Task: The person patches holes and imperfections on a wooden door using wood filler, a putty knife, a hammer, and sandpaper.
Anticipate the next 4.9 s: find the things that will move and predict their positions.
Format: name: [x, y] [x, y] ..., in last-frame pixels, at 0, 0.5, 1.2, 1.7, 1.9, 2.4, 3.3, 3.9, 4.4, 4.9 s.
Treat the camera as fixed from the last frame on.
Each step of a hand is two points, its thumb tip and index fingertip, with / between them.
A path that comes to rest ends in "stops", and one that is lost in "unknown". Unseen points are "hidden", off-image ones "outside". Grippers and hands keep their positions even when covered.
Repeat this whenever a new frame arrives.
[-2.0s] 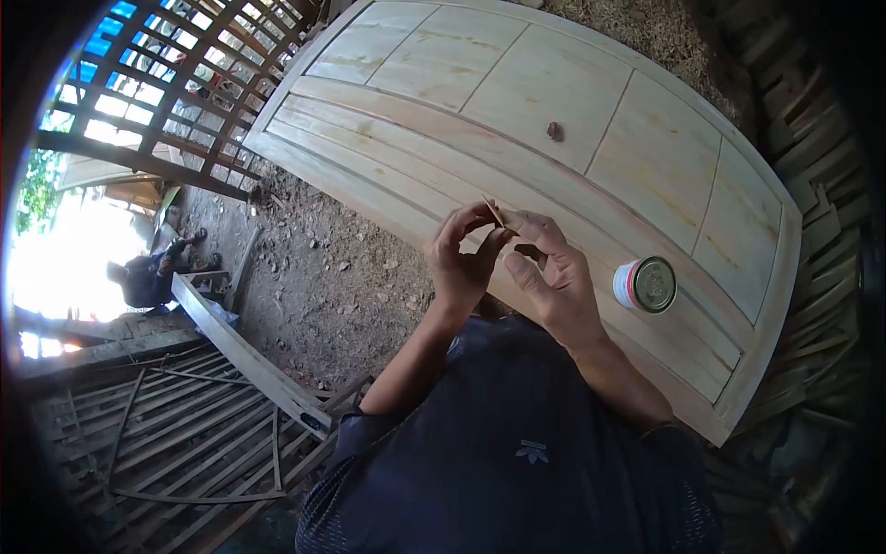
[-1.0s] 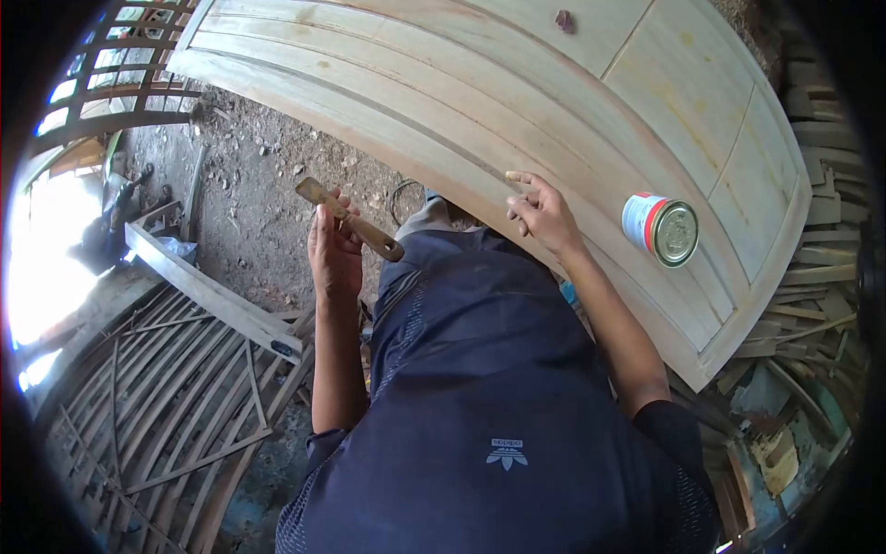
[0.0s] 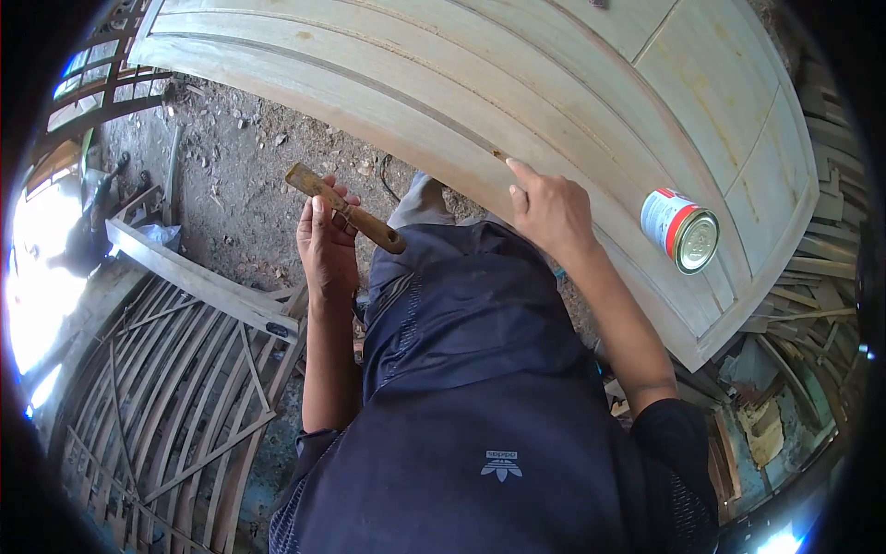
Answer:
putty knife with wooden handle: [343, 208] [346, 207] [363, 195] [411, 194] [432, 196] [473, 164] [397, 200] [393, 198] stops
left hand: [312, 201]/[326, 179] [315, 199]/[327, 178] [332, 187]/[345, 165] [388, 184]/[404, 163] [417, 182]/[432, 162] [480, 189]/[479, 160] [381, 188]/[385, 174] unknown
right hand: [523, 190]/[519, 157] [503, 183]/[497, 144] [510, 177]/[493, 147] [522, 196]/[513, 168] [502, 180]/[495, 151] [477, 187]/[479, 139] [524, 197]/[518, 173] [529, 197]/[524, 162] [530, 194]/[522, 163] [531, 189]/[513, 157]

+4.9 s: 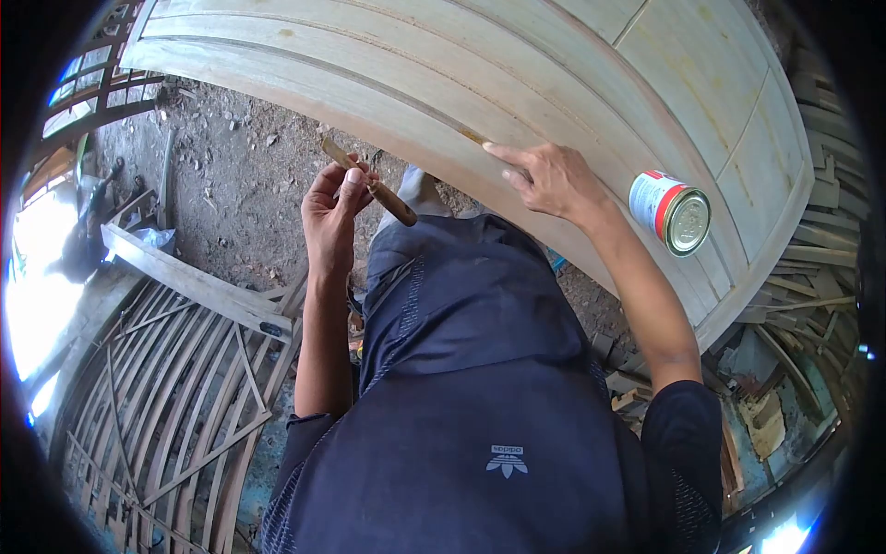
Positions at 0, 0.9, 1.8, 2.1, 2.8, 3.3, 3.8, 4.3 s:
putty knife with wooden handle: [370, 181] hidden [395, 175] [398, 177] [444, 164] [474, 174] [418, 188] [380, 195]
right hand: [512, 172]/[492, 141] [519, 178]/[501, 147] [510, 187]/[501, 153] [473, 164]/[464, 128] [455, 183]/[456, 140] [459, 173]/[456, 138] [528, 174]/[522, 153] [515, 188]/[513, 163]

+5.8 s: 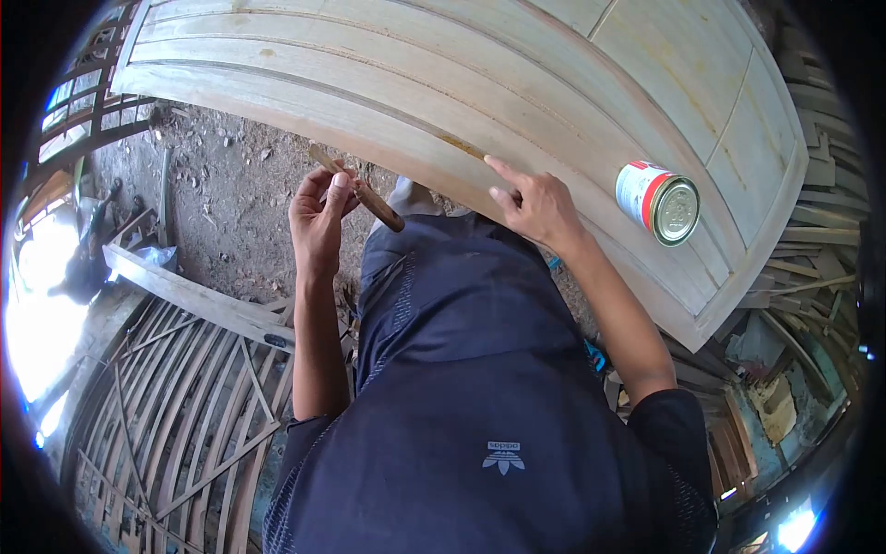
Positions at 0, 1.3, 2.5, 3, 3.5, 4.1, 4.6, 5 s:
putty knife with wooden handle: [357, 188] [345, 196] [336, 198] [343, 192] [380, 172] [505, 169] [431, 169] [425, 163]
left hand: [339, 176]/[343, 163] [326, 185]/[328, 172] [316, 188]/[320, 175] [325, 180]/[329, 169] [362, 175]/[380, 143] [282, 167]/[293, 155] [247, 145]/[286, 144] [223, 113]/[270, 115]
right hand: [503, 193]/[497, 163] [489, 181]/[485, 157] [450, 163]/[449, 135] [448, 165]/[448, 140] [404, 162]/[402, 161] [496, 184]/[487, 177] [424, 190]/[434, 164] [416, 185]/[429, 163]

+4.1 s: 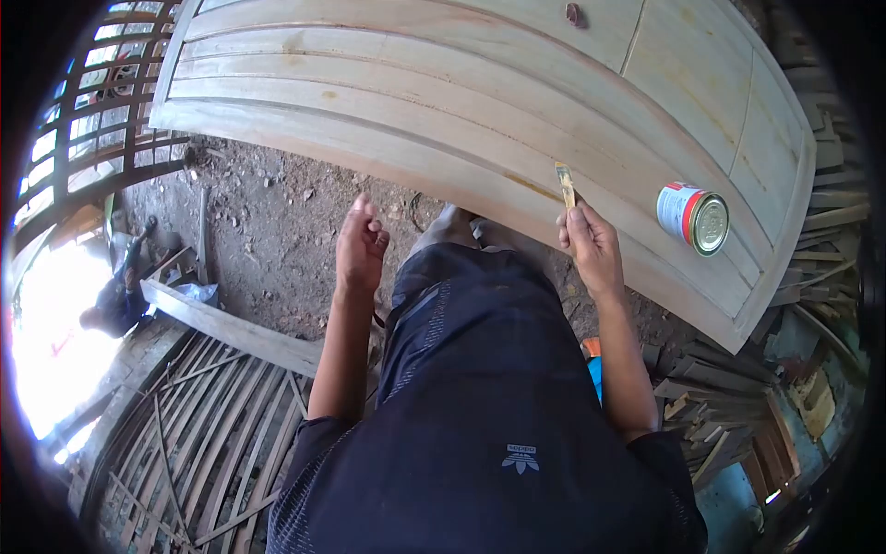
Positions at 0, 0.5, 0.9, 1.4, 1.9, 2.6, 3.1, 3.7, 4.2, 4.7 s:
putty knife with wooden handle: [570, 204] [505, 206] [499, 202] [490, 187] [476, 191] [488, 191] [548, 276] [714, 336] [740, 268] [713, 237]
round metal can lid: [710, 224] [710, 224] [710, 224] [710, 224] [710, 224] [710, 224] [710, 224] [710, 224] [688, 154] [554, 226]
left hand: [360, 207]/[368, 195] [317, 185]/[352, 185] [289, 153]/[334, 156] [289, 147]/[335, 154] [289, 143]/[335, 153] [288, 142]/[337, 154] [297, 141]/[334, 151] [701, 260]/[751, 212] [724, 188]/[697, 132] [596, 253]/[556, 182]
right hand: [565, 217]/[555, 212] [500, 226]/[507, 202] [493, 221]/[503, 201] [480, 208]/[494, 190] [468, 206]/[485, 192] [478, 217]/[493, 204] [538, 295]/[546, 271] [720, 336]/[716, 315] [743, 284]/[743, 269] [729, 244]/[726, 243]

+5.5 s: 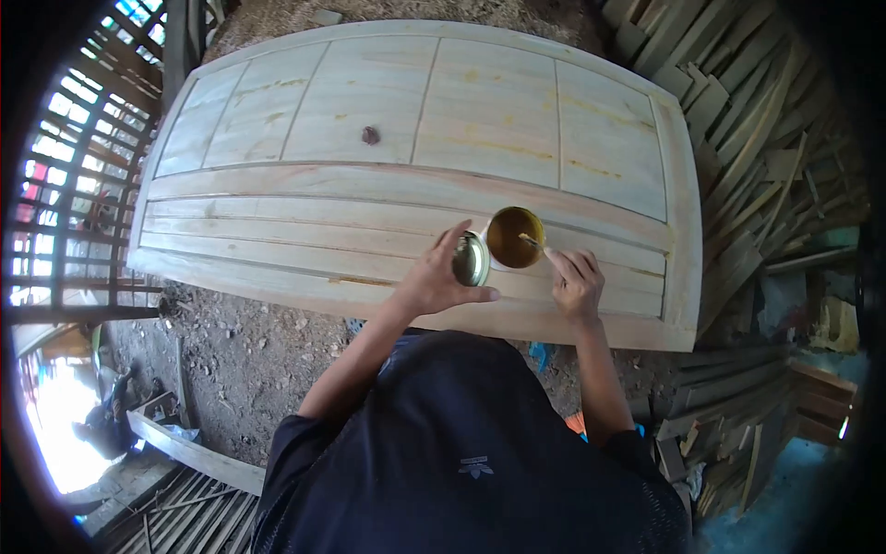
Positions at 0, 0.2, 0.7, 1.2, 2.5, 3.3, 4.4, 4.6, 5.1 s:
putty knife with wooden handle: [544, 251] [549, 257] [586, 257] [538, 269] [312, 283] [404, 341] [344, 268] [300, 244] [254, 208]
round metal can lid: [469, 259] [497, 244] [532, 240] [513, 237] stops
left hand: [495, 297]/[464, 221] [509, 284]/[498, 208] [531, 276]/[535, 218] [432, 298]/[422, 246] [226, 288]/[241, 290] [249, 290]/[264, 290] [251, 293]/[266, 293] [234, 302]/[252, 301] [195, 284]/[210, 284]
right hand: [559, 265]/[549, 249] [556, 262]/[553, 247] [587, 251]/[593, 234] [544, 262]/[534, 243] [324, 299]/[317, 288] [395, 353]/[401, 336] [337, 257]/[336, 250] [291, 232]/[290, 231] [262, 213]/[254, 207]

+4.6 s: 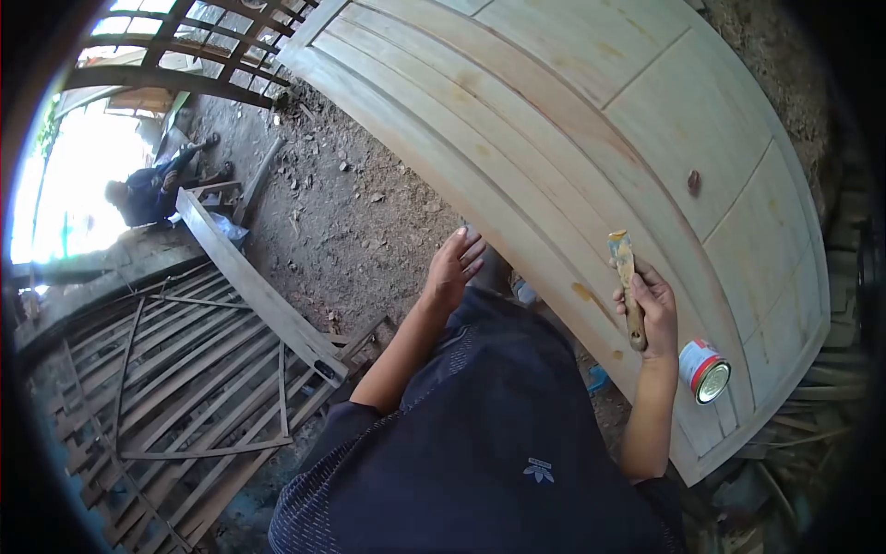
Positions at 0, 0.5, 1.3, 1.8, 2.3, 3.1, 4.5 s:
putty knife with wooden handle: [629, 289] [551, 141] [563, 144] [544, 126] [559, 151] [550, 129] [559, 143]
left hand: [456, 225]/[467, 225] [390, 148]/[410, 157] stops
right hand: [632, 272]/[619, 255] [563, 160]/[554, 141] [582, 160]/[565, 148] [563, 142]/[556, 139] [577, 168]/[565, 158] [572, 147]/[556, 139] [574, 153]/[563, 147]

